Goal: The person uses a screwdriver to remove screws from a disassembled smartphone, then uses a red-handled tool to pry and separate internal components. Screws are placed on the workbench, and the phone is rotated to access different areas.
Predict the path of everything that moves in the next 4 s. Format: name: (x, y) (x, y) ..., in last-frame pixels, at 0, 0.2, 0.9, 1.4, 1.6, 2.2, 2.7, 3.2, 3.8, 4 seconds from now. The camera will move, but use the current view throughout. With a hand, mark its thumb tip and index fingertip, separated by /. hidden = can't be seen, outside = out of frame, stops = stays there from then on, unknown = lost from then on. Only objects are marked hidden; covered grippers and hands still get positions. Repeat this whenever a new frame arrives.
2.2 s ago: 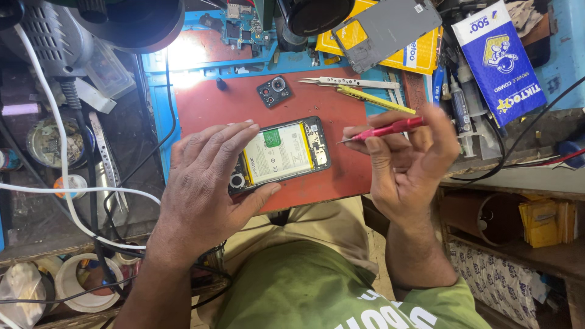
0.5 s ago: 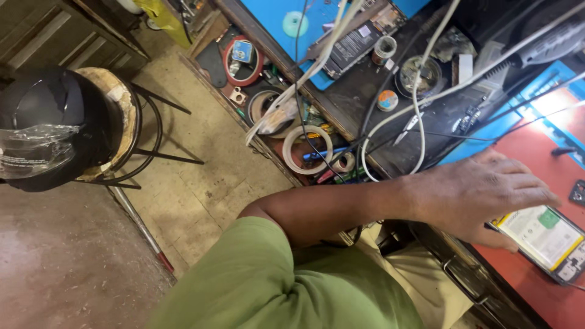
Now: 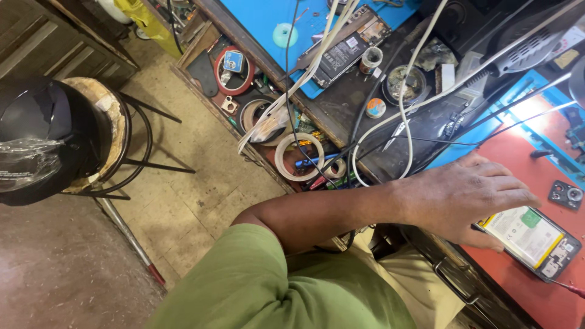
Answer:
opened smartphone with exposed battery: (527, 236) (525, 236) (503, 226) (500, 226) (499, 226) (498, 225) (501, 226) stops
red precision screwdriver: hidden hidden outside outside outside (576, 297) outside outside (582, 302) outside
left hand: (497, 250)/(538, 202) (496, 250)/(536, 204) (472, 243)/(516, 196) (463, 241)/(511, 195) (463, 241)/(509, 194) (462, 241)/(508, 194) (463, 242)/(510, 196) (471, 245)/(513, 197) stops

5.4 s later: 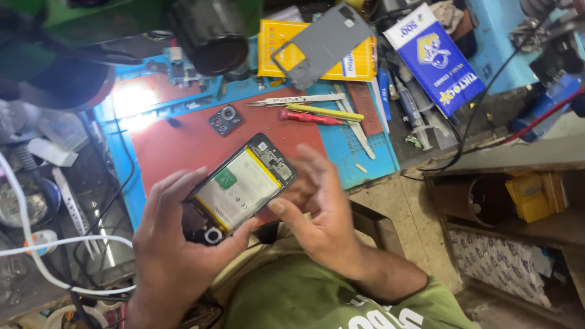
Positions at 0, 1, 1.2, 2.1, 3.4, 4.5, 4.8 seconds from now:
opened smartphone with exposed battery: (238, 190) (260, 237) (266, 236) (265, 232) (266, 236) stops
silver metal tweezers: (300, 100) (411, 76) (441, 69) (295, 178) (289, 168) (286, 152) (297, 148)
left hand: (248, 224)/(198, 173) (254, 243)/(205, 188) (261, 238)/(215, 188) (265, 239)/(217, 189) (263, 238)/(220, 182) (258, 236)/(221, 179) (258, 235)/(223, 179)
right hand: (277, 201)/(303, 147) (320, 78)/(314, 66) (360, 97)/(363, 92) (298, 196)/(276, 179) (298, 188)/(277, 173) (295, 163)/(283, 152) (297, 159)/(289, 139)

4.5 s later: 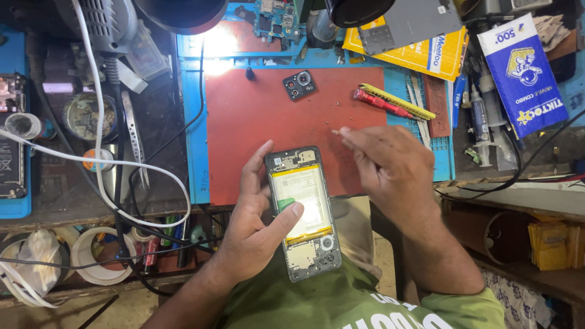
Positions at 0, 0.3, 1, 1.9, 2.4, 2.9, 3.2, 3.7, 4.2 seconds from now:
opened smartphone with exposed battery: (303, 212) (303, 214) (303, 213) (302, 213) (301, 214) (300, 214) (298, 215) (276, 168) (279, 161)
silver metal tweezers: (343, 133) (355, 132) (315, 155) (321, 152) (323, 150) (323, 152) (321, 148) (351, 126) (348, 156)
left hand: (295, 208)/(270, 144) (296, 207)/(272, 145) (299, 210)/(277, 143) (299, 210)/(277, 141) (298, 210)/(281, 141) (297, 210)/(280, 142) (295, 208)/(282, 141) (265, 168)/(278, 134) (292, 198)/(284, 128)
right hand: (347, 147)/(341, 132) (350, 143)/(349, 121) (325, 174)/(307, 152) (334, 170)/(312, 149) (344, 175)/(314, 146) (339, 178)/(312, 150) (345, 155)/(324, 141) (357, 139)/(352, 122) (357, 176)/(339, 153)

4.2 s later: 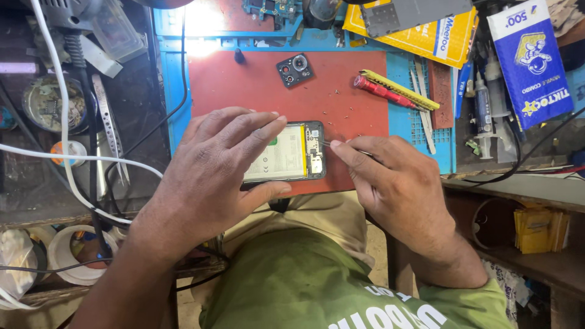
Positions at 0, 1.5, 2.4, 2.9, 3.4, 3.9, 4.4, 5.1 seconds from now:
opened smartphone with exposed battery: (272, 154) (273, 154) (272, 153) (259, 153) (262, 155) (246, 174) (279, 201) (280, 201)
silver metal tweezers: (346, 148) (343, 144) (331, 139) (349, 126) (339, 140) (327, 155) (316, 170) (315, 165)
left hand: (286, 193)/(278, 118) (287, 191)/(281, 117) (289, 192)/(279, 108) (233, 201)/(197, 92) (230, 198)/(180, 87) (236, 199)/(212, 150) (278, 208)/(263, 165) (279, 206)/(263, 158)
right hand: (354, 168)/(336, 145) (351, 161)/(335, 142) (340, 155)/(327, 136) (356, 139)/(360, 127) (310, 194)/(318, 112) (315, 217)/(342, 144) (338, 187)/(320, 165) (335, 180)/(314, 161)

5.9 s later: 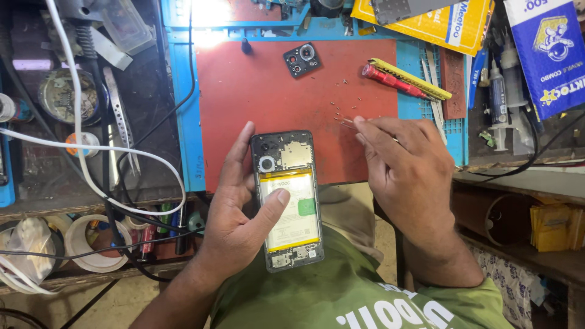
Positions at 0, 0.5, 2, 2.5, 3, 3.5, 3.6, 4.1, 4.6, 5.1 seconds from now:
silver metal tweezers: (355, 124) (315, 137) (349, 107) (307, 149) (308, 148) (308, 148) (307, 148) (347, 105) (301, 135) (301, 137)
left hand: (282, 193)/(250, 126) (286, 197)/(255, 129) (282, 194)/(258, 124) (284, 195)/(260, 124) (285, 195)/(260, 124) (286, 196)/(258, 125) (285, 196)/(258, 125) (279, 193)/(263, 126) (284, 194)/(270, 128) (284, 195)/(272, 129)
right hand: (363, 143)/(355, 123) (334, 161)/(316, 136) (361, 125)/(353, 102) (336, 168)/(307, 148) (335, 169)/(306, 148) (331, 169)/(307, 148) (330, 169)/(308, 149) (358, 121)/(355, 104) (328, 151)/(300, 133) (328, 147)/(300, 133)

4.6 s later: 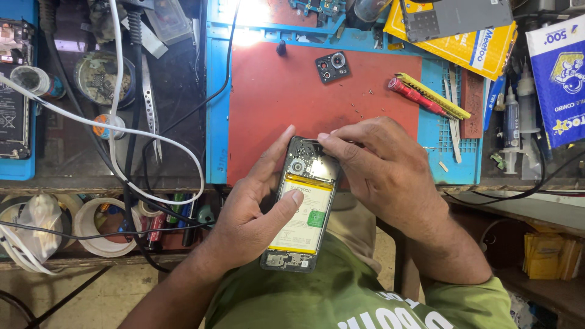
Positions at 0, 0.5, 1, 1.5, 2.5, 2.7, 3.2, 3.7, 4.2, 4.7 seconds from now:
opened smartphone with exposed battery: (301, 205) (300, 206) (301, 207) (300, 211) (294, 224) (298, 221) (280, 160) (268, 180) (275, 178) (279, 177)
silver metal tweezers: (322, 140) (321, 142) (351, 114) (319, 149) (332, 142) (345, 125) (379, 105) (329, 123) (361, 113) (339, 108)
left hand: (299, 196)/(290, 129) (299, 196)/(292, 130) (298, 195)/(294, 133) (301, 200)/(303, 136) (297, 210)/(311, 148) (291, 211)/(293, 148) (268, 189)/(225, 125) (218, 182)/(214, 129) (232, 193)/(217, 130) (256, 209)/(220, 129)
right hand: (345, 158)/(322, 137) (345, 153)/(321, 137) (358, 128)/(354, 110) (344, 180)/(319, 146) (341, 166)/(319, 154) (364, 133)/(348, 124) (395, 128)/(384, 109) (354, 144)/(337, 123) (382, 124)/(372, 112) (360, 119)/(348, 108)

